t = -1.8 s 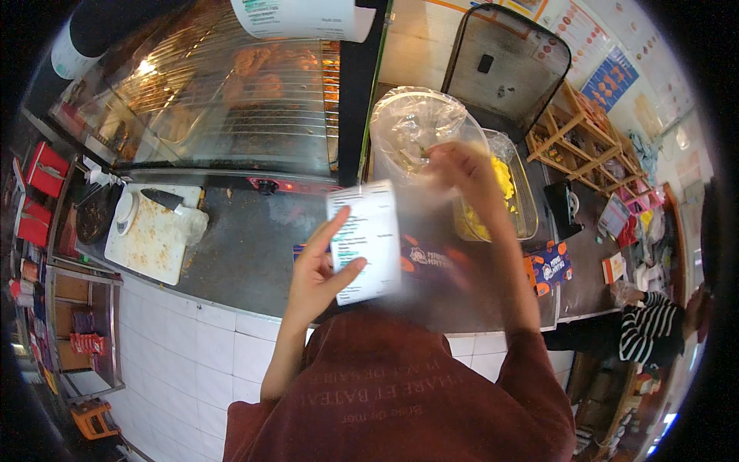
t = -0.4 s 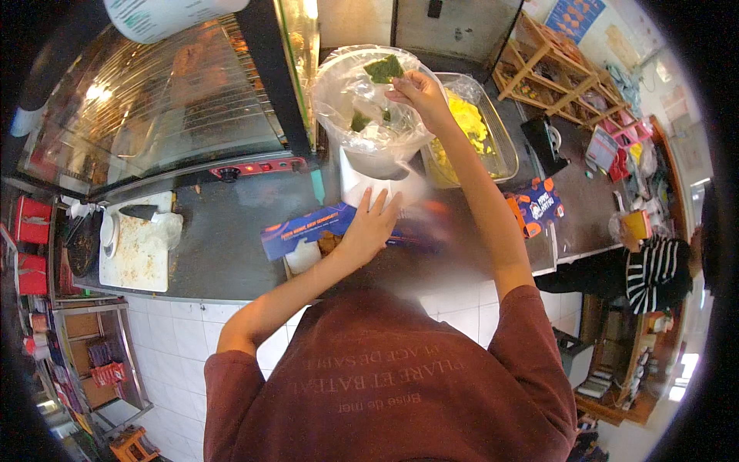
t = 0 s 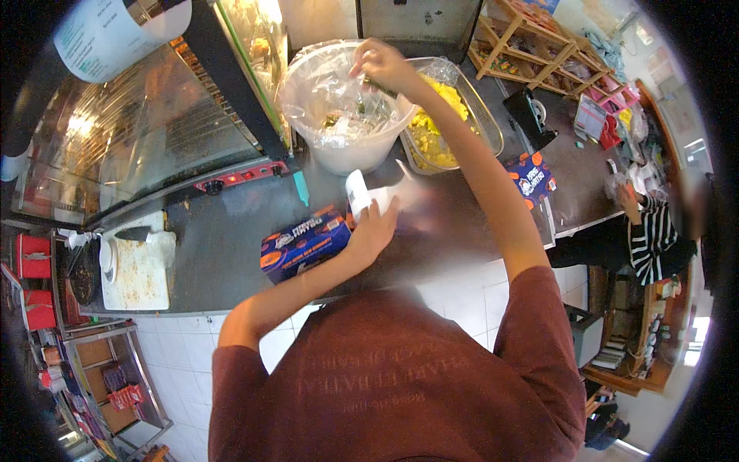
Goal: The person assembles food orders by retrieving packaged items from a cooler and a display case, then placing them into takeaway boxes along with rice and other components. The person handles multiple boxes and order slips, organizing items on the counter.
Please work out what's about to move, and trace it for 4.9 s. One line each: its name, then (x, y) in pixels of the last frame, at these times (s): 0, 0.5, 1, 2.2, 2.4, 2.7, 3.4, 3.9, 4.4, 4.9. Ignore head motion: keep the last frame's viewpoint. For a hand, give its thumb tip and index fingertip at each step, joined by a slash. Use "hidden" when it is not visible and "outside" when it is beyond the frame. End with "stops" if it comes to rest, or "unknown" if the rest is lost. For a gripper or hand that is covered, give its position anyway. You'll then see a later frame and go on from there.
white printed order slip: (372, 194) (353, 187) (347, 158) (293, 180) (372, 195) (440, 188) (454, 213) (445, 231) (369, 256) (357, 228)
blue and orange takeaway box: (413, 210) (414, 206) (401, 198) (395, 205) (395, 205) (395, 205) (395, 205) (395, 205) (388, 198) (394, 189)
blue and orange takeaway box: (304, 243) (304, 243) (304, 243) (309, 239) (277, 254) stops
wrapped green seaweed sheet: (376, 85) (410, 111) (450, 145) hidden hidden hidden hidden hidden (420, 193) (420, 193)
lime green scoop: hidden hidden (437, 118) (437, 118) (439, 124) (435, 124) (425, 115) (442, 134) (469, 201) (412, 191)
left hand: (382, 225)/(391, 206) (400, 220)/(404, 180) (392, 191)/(394, 158) (311, 239)/(292, 183) (372, 211)/(365, 180) (432, 192)/(427, 168) (451, 189)/(420, 180) (440, 209)/(435, 203) (378, 228)/(371, 195) (381, 191)/(385, 177)
right hand: (359, 73)/(351, 64) (345, 138)/(341, 134) (448, 133)/(450, 144) (442, 146)/(445, 149) (447, 134)/(448, 137) (438, 143)/(437, 146) (429, 139)/(429, 140) (462, 138)/(464, 148) (496, 197)/(505, 207) (433, 224)/(429, 213)

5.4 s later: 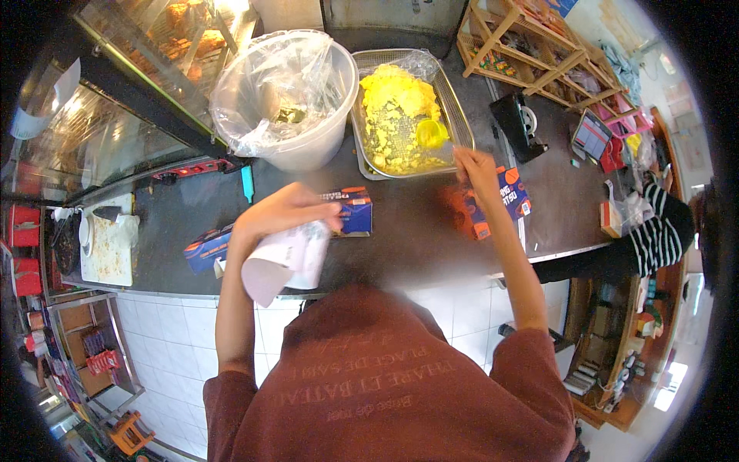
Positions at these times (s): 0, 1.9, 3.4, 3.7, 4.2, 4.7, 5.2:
white printed order slip: (286, 259) (203, 291) (561, 157) (540, 141) (523, 133) (493, 247) (338, 270)
blue and orange takeaway box: (335, 214) (324, 218) (324, 218) (324, 218) (324, 218) (324, 218) (318, 212)
blue and orange takeaway box: (212, 249) (232, 230) (231, 243) stops
lime green scoop: (432, 134) (267, 231) (422, 117) stops
brown sauce packet: hidden hidden hidden hidden (580, 83) (575, 134) (422, 268)
left hand: (337, 208)/(340, 201) (210, 256)/(209, 230) (535, 191)/(531, 146) (517, 172)/(503, 132) (505, 166)/(489, 128) (460, 241)/(466, 235) (309, 254)/(302, 216)
right hand: (455, 150)/(460, 168) (274, 265)/(274, 256) (556, 134)/(552, 123) (565, 74)/(564, 73) (577, 69)/(573, 68) (585, 121)/(573, 114) (412, 245)/(399, 254)

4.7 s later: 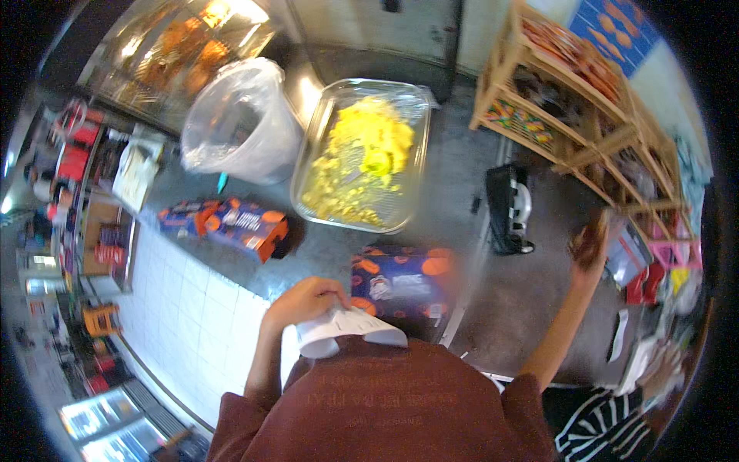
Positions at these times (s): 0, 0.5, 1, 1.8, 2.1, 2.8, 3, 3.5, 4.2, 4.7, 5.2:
white printed order slip: (346, 329) (228, 273) (198, 289) (169, 296) (317, 277) (322, 273) (317, 275) (327, 302) stops
blue and orange takeaway box: (247, 228) (246, 222) (247, 225) (247, 225) (247, 225) (247, 225) (247, 225) (254, 224) (280, 228) (278, 226) (281, 232)
brown sauce packet: (587, 243) (297, 309) hidden hidden hidden hidden hidden hidden hidden hidden hidden
left hand: (329, 305)/(345, 303) (222, 251)/(235, 221) (195, 276)/(209, 263) (176, 286)/(182, 277) (312, 288)/(319, 254) (315, 298)/(318, 257) (308, 297)/(311, 266) (222, 224)/(210, 206) (240, 239)/(244, 228) (259, 232)/(259, 224) (261, 236)/(263, 227)
right hand: (606, 231)/(596, 214) (293, 284)/(289, 286) (253, 282)/(255, 282) (316, 309)/(312, 301) (342, 333)/(342, 327) (326, 286)/(334, 288) (339, 285)/(345, 287) (287, 233)/(289, 209) (304, 273)/(293, 252) (517, 230)/(517, 224) (557, 244)/(546, 245)

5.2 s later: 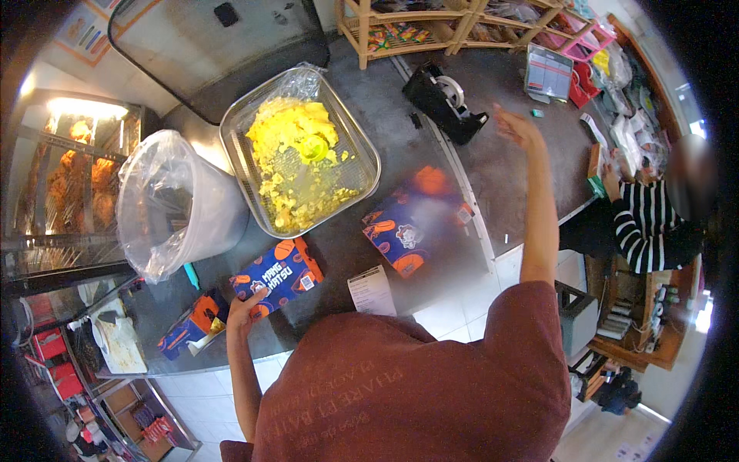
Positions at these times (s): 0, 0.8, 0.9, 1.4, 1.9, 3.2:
blue and orange takeaway box: (277, 277) (286, 271) (283, 272) (290, 277) (263, 271) (295, 290)
left hand: (265, 292)/(259, 285) (274, 292)/(269, 296) (275, 292)/(270, 296) (263, 306)/(256, 305) (238, 321)/(243, 318) (197, 339)/(203, 339)
right hand: (500, 103)/(492, 111) (321, 266)/(322, 271) (306, 277)/(314, 286) (323, 264)/(334, 275) (277, 299)/(301, 303) (229, 292)/(240, 293)

